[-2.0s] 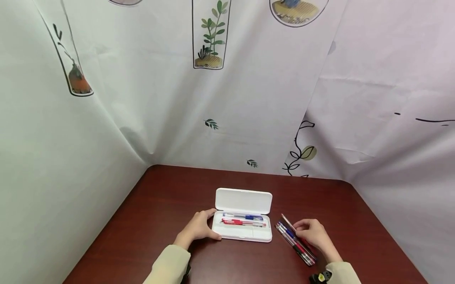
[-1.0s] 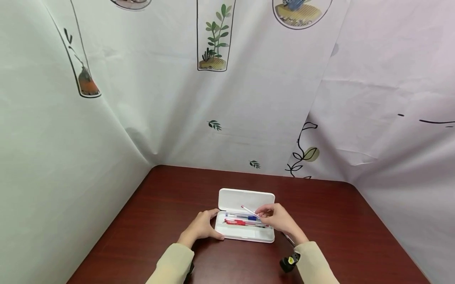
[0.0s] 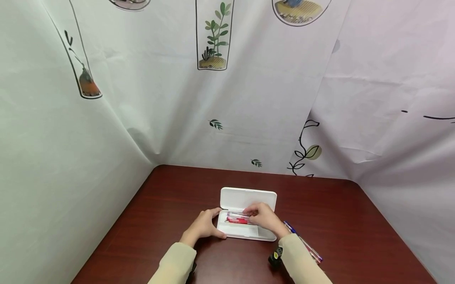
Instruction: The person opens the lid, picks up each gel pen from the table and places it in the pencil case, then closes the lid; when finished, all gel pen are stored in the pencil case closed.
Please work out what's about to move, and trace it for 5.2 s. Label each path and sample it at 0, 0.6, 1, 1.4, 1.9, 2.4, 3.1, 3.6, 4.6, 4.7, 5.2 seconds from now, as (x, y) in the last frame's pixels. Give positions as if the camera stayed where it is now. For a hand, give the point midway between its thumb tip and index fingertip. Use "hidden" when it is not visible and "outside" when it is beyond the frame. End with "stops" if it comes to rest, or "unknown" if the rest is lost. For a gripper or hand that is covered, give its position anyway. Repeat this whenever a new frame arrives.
blue gel pen: (304, 241) (304, 241) (304, 241) (304, 241) (304, 241) (304, 241) (299, 237) (302, 237) (283, 222) (280, 220) (267, 215)
right hand: (244, 220) (248, 218) (254, 219) (262, 221) (279, 221) (290, 230) (299, 240) (299, 238) (278, 222) (275, 221) (262, 217)

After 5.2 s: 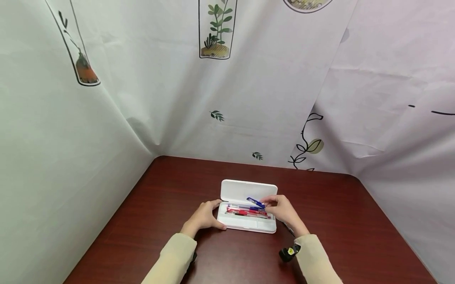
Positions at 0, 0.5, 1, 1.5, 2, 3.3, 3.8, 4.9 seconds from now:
blue gel pen: (268, 208) (256, 208) (249, 208) stops
red gel pen: (300, 236) (300, 236) (300, 236) (300, 236) (300, 236) (300, 236) (301, 236) (291, 226)
right hand: (261, 210) (249, 209) (246, 209) (258, 206) (269, 208) (294, 230) (294, 234) (283, 222)

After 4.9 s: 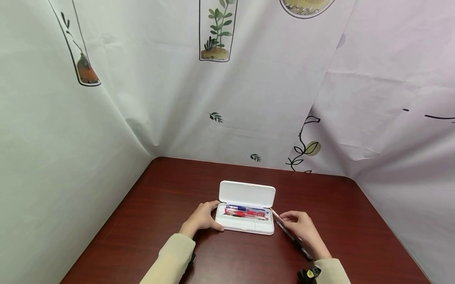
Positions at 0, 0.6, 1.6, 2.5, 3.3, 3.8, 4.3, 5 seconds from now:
red gel pen: (288, 227) (273, 215) (254, 214) (247, 212) stops
right hand: (280, 224) (266, 215) (248, 215) (243, 213) (257, 215) (267, 214) (277, 219) (286, 231)

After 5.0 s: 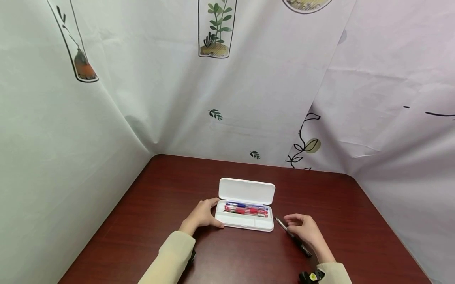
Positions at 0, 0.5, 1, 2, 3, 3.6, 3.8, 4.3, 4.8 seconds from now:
black gel pen: (294, 237) (294, 237) (294, 235) (275, 218) (257, 206) (247, 206) stops
right hand: (285, 228) (289, 237) (290, 236) (273, 219) (253, 209) (244, 209) (244, 207) (251, 189) (249, 177)

